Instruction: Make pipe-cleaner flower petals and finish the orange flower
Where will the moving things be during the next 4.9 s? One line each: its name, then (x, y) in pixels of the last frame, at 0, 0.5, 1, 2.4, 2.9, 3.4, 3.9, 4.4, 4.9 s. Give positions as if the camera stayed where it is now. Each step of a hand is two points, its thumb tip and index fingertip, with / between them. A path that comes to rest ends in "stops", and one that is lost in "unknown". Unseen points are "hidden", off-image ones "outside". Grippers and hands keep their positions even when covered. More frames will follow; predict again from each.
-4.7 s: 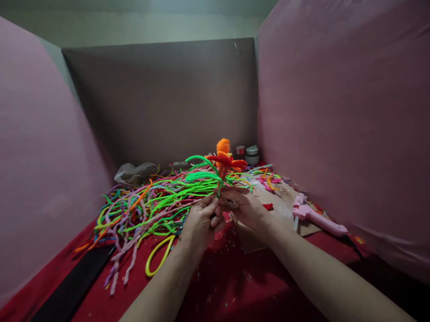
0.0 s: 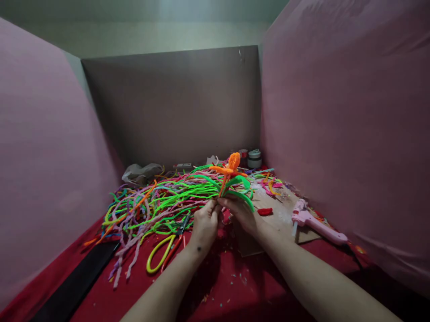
left hand: (223, 206)/(223, 214) (223, 203)/(223, 208) (227, 206)/(226, 213) (221, 207)/(223, 208) (222, 203)/(220, 210) (223, 204)/(220, 206) (227, 206)/(225, 205) (224, 203)/(223, 209) (228, 208)/(230, 215)
right hand: (220, 200)/(215, 200) (223, 199)/(223, 205) (221, 200)/(221, 205) (221, 198)/(216, 202) (216, 202)/(218, 211) (222, 197)/(221, 202) (222, 200)/(218, 201) (218, 201)/(216, 204) (224, 199)/(223, 207)

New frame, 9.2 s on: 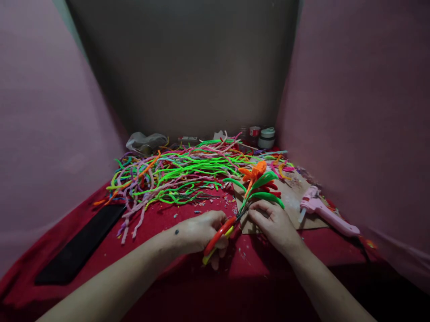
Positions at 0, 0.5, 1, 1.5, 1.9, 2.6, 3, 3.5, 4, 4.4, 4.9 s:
orange and red pipe-cleaner flower bunch with green leaves: (255, 186) (246, 187) (248, 190) (251, 192) (252, 194) (254, 195) (253, 197) (252, 192) (241, 166) (240, 165) (243, 163)
scissors with red and yellow handles: (224, 233) (211, 241) (214, 241) (204, 258) (180, 200) (174, 204) stops
white and yellow spool with holes: hidden hidden hidden hidden hidden (274, 261) (283, 281) (273, 256) (259, 234) (251, 220) (251, 220)
left hand: (228, 248)/(229, 234) (213, 252)/(209, 243) (208, 249)/(209, 248) (197, 265)/(201, 257) (185, 204)/(185, 201) (247, 237)/(252, 230) (254, 251)/(250, 255) (243, 226)/(234, 228) (234, 202)/(225, 209) (229, 201)/(225, 208) (233, 203)/(234, 208)
right hand: (251, 211)/(248, 215) (253, 209)/(248, 210) (250, 216)/(245, 217) (249, 214)/(244, 214) (254, 219)/(247, 219) (254, 231)/(244, 225) (257, 247)/(251, 238) (257, 241)/(251, 235) (244, 215)/(249, 208) (251, 201)/(248, 200) (236, 193)/(235, 195)

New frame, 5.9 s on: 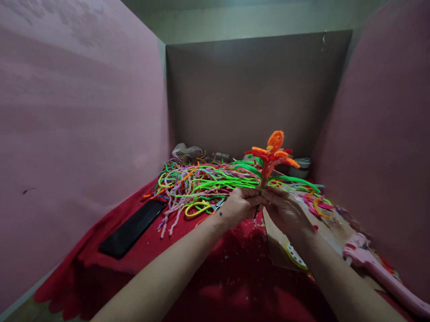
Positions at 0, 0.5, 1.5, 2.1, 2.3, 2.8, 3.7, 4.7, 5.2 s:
orange and red pipe-cleaner flower bunch with green leaves: (269, 165) (268, 170) (252, 179) (256, 179) (256, 184) (267, 177) (265, 185) (258, 178) (253, 179)
left hand: (268, 199)/(266, 208) (260, 199)/(256, 207) (255, 189)/(252, 186) (258, 194)/(255, 199) (259, 197)/(255, 200) (267, 201)/(261, 197) (263, 202)/(260, 212) (260, 193)/(253, 203) (251, 187)/(249, 200)
right hand: (263, 193)/(263, 191) (260, 194)/(255, 193) (253, 202)/(252, 212) (257, 200)/(257, 205) (256, 200)/(260, 204) (262, 197)/(262, 196) (265, 192)/(260, 192) (258, 192)/(262, 190) (256, 191)/(259, 195)

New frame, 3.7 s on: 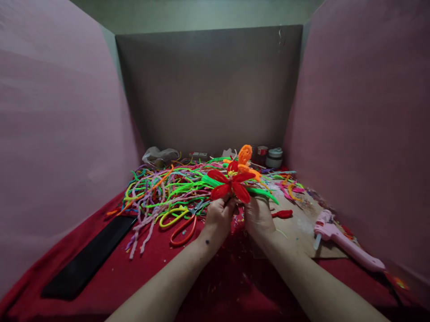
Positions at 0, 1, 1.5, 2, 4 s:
orange and red pipe-cleaner flower bunch with green leaves: (238, 182) (230, 176) (225, 177) (228, 173) (231, 183)
left hand: (238, 199)/(236, 210) (232, 190)/(228, 202) (223, 186)/(224, 199) (228, 189)/(228, 200) (229, 200)/(231, 194)

